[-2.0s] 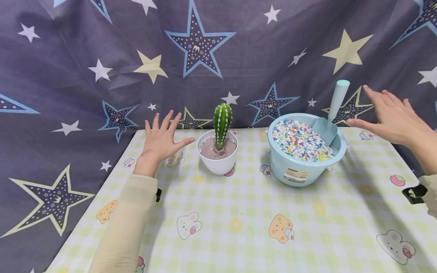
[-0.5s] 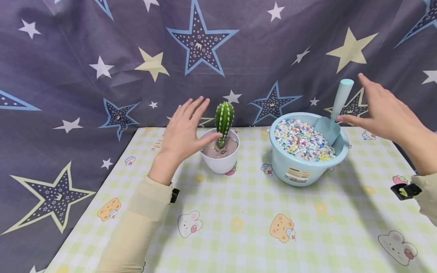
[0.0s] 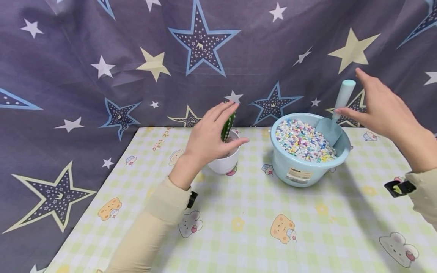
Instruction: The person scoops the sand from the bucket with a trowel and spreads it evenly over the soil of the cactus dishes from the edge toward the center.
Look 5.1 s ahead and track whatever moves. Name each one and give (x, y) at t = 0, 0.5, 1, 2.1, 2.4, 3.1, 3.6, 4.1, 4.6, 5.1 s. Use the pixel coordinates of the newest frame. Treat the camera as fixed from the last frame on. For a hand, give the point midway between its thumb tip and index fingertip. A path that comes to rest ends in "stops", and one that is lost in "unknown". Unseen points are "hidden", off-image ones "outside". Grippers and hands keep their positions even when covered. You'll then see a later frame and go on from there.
light blue plastic trowel: (336, 116) (336, 116) (336, 116) (347, 102) (354, 103) (365, 121) (369, 128) (374, 139) (355, 145) (339, 138)
left hand: (237, 123) (261, 129) (270, 133) (275, 138) stops
right hand: (340, 90) (337, 86) (335, 85) (353, 79) (368, 80) (384, 98) (395, 109) (400, 120) (379, 135) (354, 130)

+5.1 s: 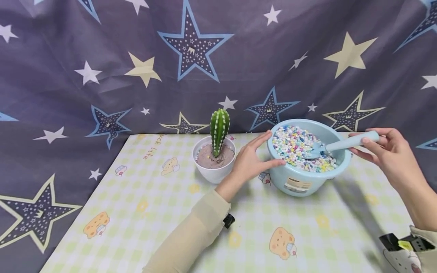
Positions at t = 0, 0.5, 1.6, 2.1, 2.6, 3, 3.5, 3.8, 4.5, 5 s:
light blue plastic trowel: (339, 145) (342, 151) (342, 154) (335, 153) (344, 154) (353, 152) (359, 147) (362, 143) (353, 147) (348, 147)
right hand: (354, 136) (356, 143) (360, 150) (353, 149) (370, 149) (382, 144) (393, 138) (397, 138) (387, 145) (382, 145)

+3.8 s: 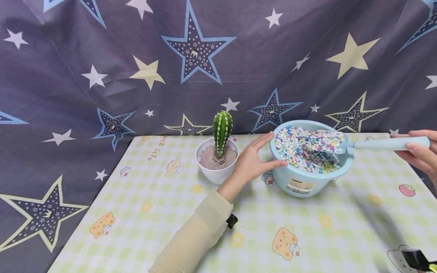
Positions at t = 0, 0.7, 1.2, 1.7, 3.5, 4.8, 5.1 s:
light blue plastic trowel: (365, 144) (356, 148) (350, 147) (349, 147) (350, 149) (334, 139) (326, 138)
right hand: (400, 138) (390, 146) (385, 146) (382, 146) (384, 147) (368, 138) (359, 135)

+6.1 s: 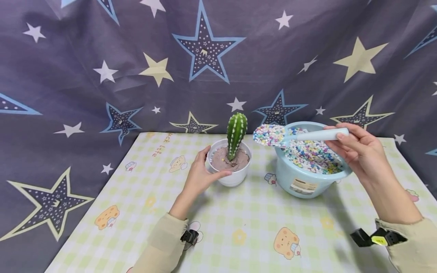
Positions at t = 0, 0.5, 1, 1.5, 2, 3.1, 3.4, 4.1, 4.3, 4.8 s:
light blue plastic trowel: (300, 136) (289, 142) (283, 147) (279, 149) (277, 150) (274, 149) (272, 149) stops
right hand: (331, 130) (318, 133) (309, 135) (303, 136) (300, 135) (294, 133) (291, 132) (290, 132) stops

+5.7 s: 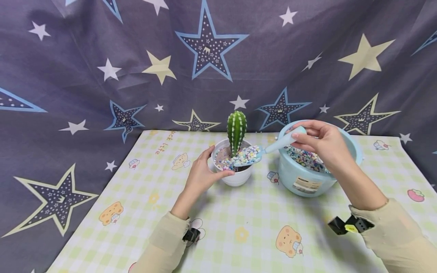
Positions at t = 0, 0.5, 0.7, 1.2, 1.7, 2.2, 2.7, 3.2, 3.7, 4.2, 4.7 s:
right hand: (285, 131) (284, 130) (284, 130) (283, 131) (281, 131) (279, 131) (277, 130) (275, 128) (276, 127) (278, 126) (280, 126)

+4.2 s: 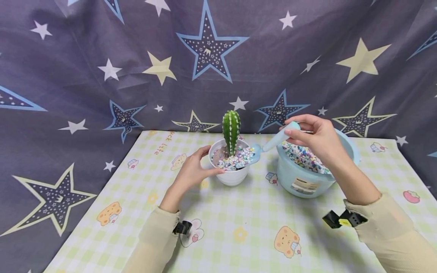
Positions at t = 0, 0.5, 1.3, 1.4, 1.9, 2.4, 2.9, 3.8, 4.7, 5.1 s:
light blue plastic trowel: (266, 147) (267, 146) (266, 144) (265, 143) (262, 143) (262, 142) (271, 140) (283, 137) (313, 129) (329, 130)
left hand: (211, 157) (213, 156) (211, 157) (210, 157) (209, 158) (208, 159) (206, 157) (210, 152) (231, 147) (247, 143)
right hand: (278, 127) (279, 126) (278, 124) (276, 124) (274, 123) (272, 122) (283, 120) (301, 118) (338, 113) (359, 113)

